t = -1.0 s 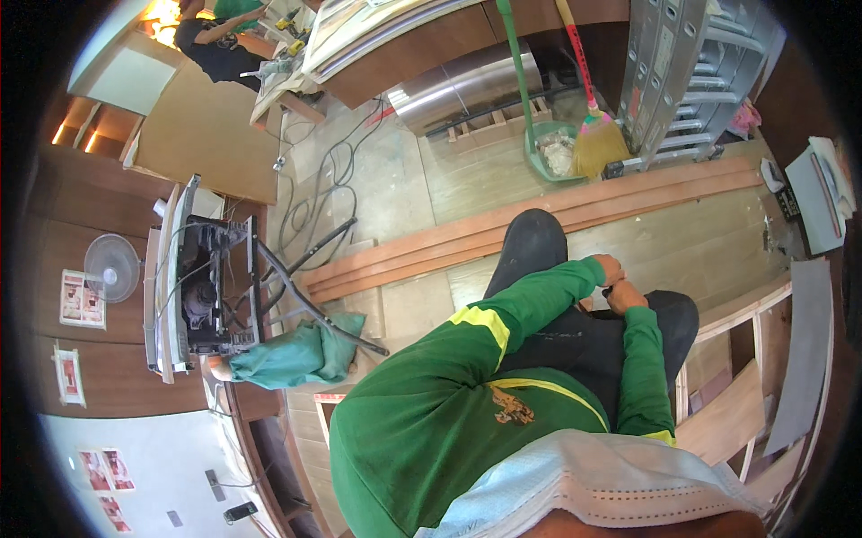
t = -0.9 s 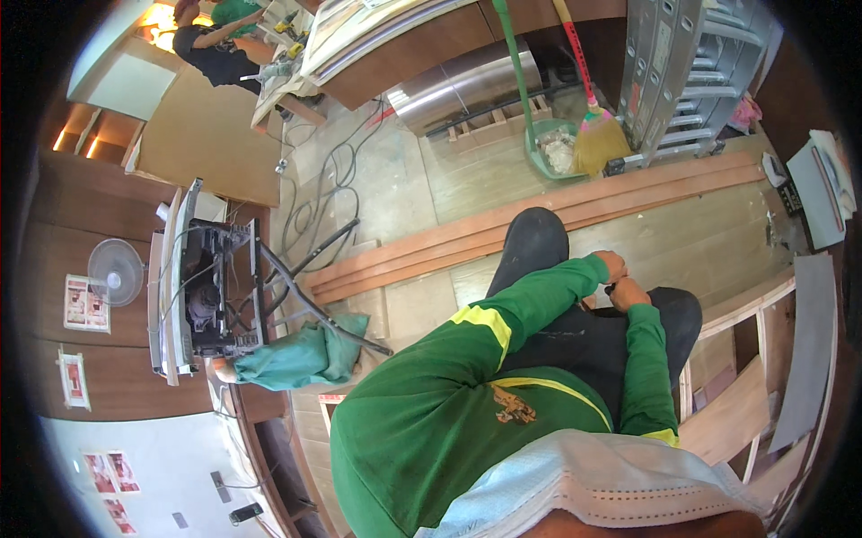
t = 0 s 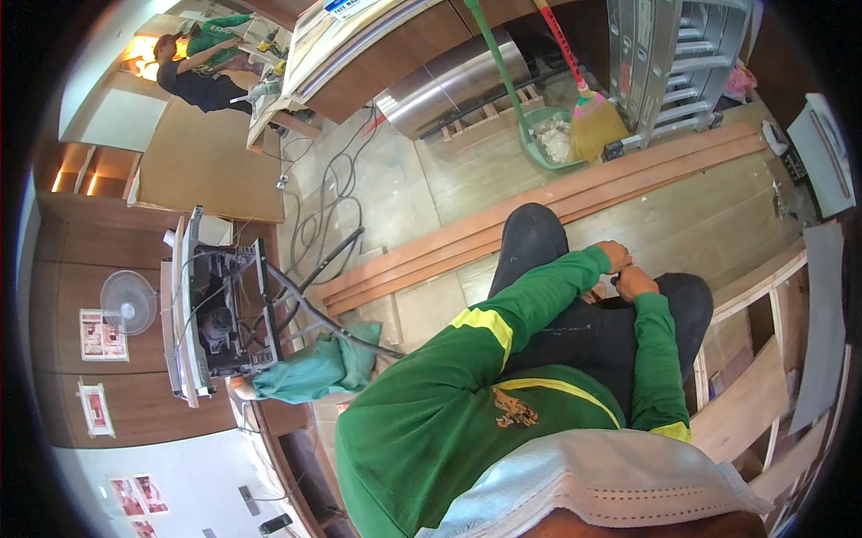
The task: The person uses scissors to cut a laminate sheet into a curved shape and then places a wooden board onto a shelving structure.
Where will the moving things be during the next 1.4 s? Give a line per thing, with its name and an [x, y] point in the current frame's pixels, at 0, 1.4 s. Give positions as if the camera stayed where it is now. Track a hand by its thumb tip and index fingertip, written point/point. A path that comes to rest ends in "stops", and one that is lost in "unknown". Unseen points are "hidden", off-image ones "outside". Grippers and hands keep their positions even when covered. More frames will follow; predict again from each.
left hand: [633, 261]/[620, 264] [399, 384]/[386, 388]

